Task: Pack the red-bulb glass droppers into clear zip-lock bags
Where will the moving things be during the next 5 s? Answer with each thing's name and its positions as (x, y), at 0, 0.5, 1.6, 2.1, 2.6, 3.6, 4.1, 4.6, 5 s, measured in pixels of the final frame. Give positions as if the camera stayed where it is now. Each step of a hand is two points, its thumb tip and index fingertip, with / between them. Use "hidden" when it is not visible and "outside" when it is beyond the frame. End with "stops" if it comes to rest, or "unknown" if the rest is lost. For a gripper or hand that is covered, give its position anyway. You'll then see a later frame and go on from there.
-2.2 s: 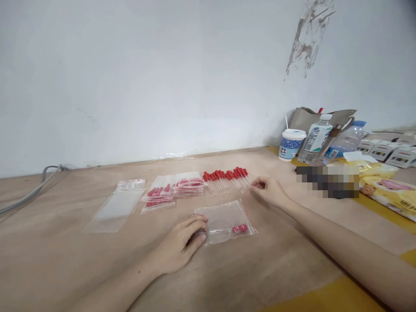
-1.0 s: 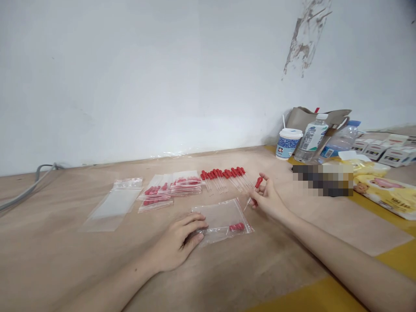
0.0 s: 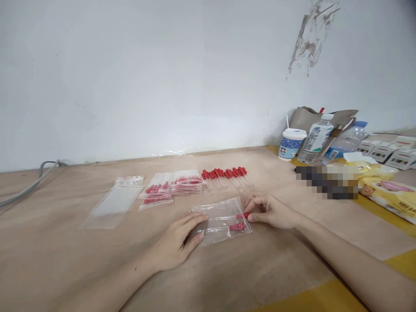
clear zip-lock bag: (222, 220) (219, 221) (216, 217) (216, 217) (218, 217) (214, 218) stops
red-bulb glass dropper: (231, 219) (221, 223) (216, 220) (216, 220) (216, 220) hidden hidden hidden hidden
red-bulb glass dropper: hidden hidden hidden hidden (242, 187) (213, 219) stops
red-bulb glass dropper: hidden hidden hidden hidden hidden hidden hidden (217, 176) (242, 188)
right hand: (248, 219)/(246, 218) (237, 218)/(235, 218) (232, 177)/(231, 180) (221, 180)/(221, 178) (240, 183)/(244, 167) (231, 212)/(230, 215) (213, 180)/(214, 181) (218, 173)/(220, 160) (241, 185)/(251, 178)

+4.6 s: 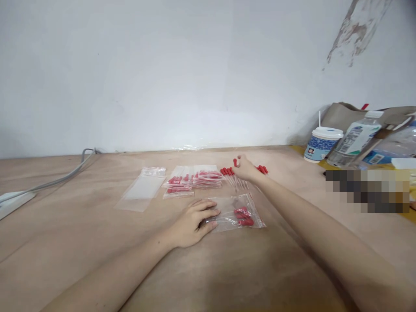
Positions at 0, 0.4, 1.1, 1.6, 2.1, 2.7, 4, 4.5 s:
red-bulb glass dropper: (236, 172) (264, 187) (236, 208) (230, 208) (230, 208) (230, 208) hidden hidden
red-bulb glass dropper: hidden hidden hidden hidden hidden (262, 178) (241, 204) (228, 206)
right hand: (237, 170)/(239, 157) (263, 183)/(273, 177) (251, 205)/(246, 206) (252, 198)/(252, 200) (226, 175)/(227, 176) (258, 172)/(265, 164) (254, 204)/(247, 201) (244, 199)/(245, 202)

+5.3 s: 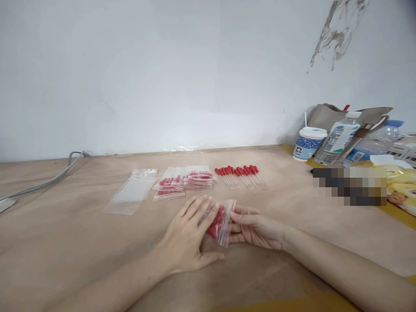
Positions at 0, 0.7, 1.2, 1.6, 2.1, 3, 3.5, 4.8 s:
clear zip-lock bag: (214, 222) (185, 191) (169, 174) stops
clear zip-lock bag: hidden hidden hidden (133, 187) (154, 196) (205, 218) (206, 218) (212, 217)
red-bulb glass dropper: hidden hidden hidden hidden hidden (221, 177) (220, 177) (237, 201)
right hand: (231, 214)/(220, 213) (245, 204)/(241, 201) (245, 204)/(240, 199) (243, 203)/(241, 200) (237, 215)/(227, 205) (217, 174)/(222, 178) (219, 175)/(224, 174) (244, 194)/(242, 193)

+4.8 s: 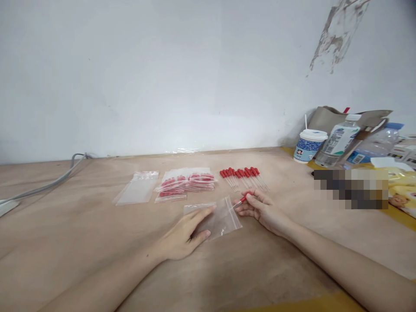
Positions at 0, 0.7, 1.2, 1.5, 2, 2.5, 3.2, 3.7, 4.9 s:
clear zip-lock bag: (213, 219) (217, 218) stops
red-bulb glass dropper: (239, 203) (230, 218) (225, 218) (223, 221) (221, 225) stops
red-bulb glass dropper: hidden hidden hidden hidden hidden (236, 181) (239, 176) (247, 193) (219, 219)
left hand: (208, 233)/(216, 208) (207, 229)/(216, 216) (208, 228)/(219, 218) (207, 233)/(219, 218) (208, 233)/(216, 221) (206, 227)/(211, 229) (206, 234)/(217, 225) (207, 234)/(217, 218) (206, 234)/(216, 216)
right hand: (246, 197)/(244, 196) (242, 219)/(239, 217) (238, 217)/(242, 211) (238, 210)/(241, 211) (237, 214)/(243, 211) (235, 182)/(235, 184) (234, 173)/(236, 168) (246, 189)/(252, 181) (237, 210)/(235, 214)

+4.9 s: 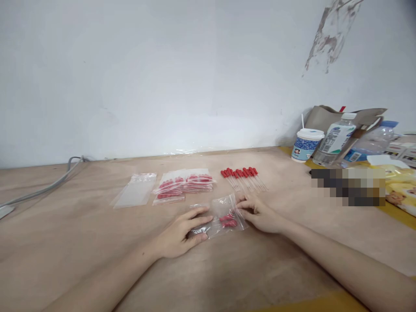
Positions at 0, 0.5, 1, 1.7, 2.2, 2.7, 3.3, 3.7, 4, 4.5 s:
red-bulb glass dropper: hidden (228, 180) (240, 183) (239, 204) (227, 215) (215, 217) stops
red-bulb glass dropper: hidden hidden hidden hidden hidden hidden (231, 180) (239, 174) (252, 189) (247, 194)
right hand: (236, 211)/(233, 215) (226, 178)/(229, 180) (235, 178)/(239, 174) (248, 190)/(249, 191) (241, 210)/(243, 207) (234, 207)/(233, 211) (229, 177)/(233, 179) (235, 172)/(238, 173) (247, 187)/(259, 176) (248, 190)/(254, 187)

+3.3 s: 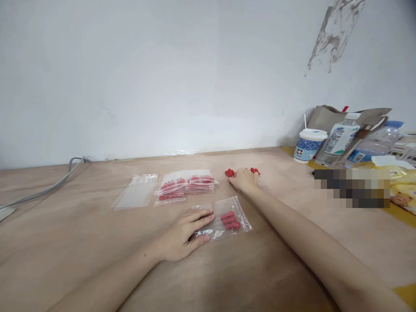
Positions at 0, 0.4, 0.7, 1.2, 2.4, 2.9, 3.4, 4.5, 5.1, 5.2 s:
red-bulb glass dropper: (233, 181) (242, 175) (255, 191) (250, 195) (218, 218) (221, 216) (221, 216) hidden hidden hidden
red-bulb glass dropper: hidden hidden hidden hidden hidden (234, 182) (250, 184) (229, 208) (217, 212) (217, 212)
right hand: (231, 178)/(235, 179) (237, 173)/(240, 174) (250, 189)/(262, 177) (251, 191)/(257, 189) (237, 208)/(235, 210) (230, 177)/(234, 179) (245, 177)/(253, 167) (235, 204)/(239, 204) (231, 209)/(229, 209) (231, 208)/(229, 211)

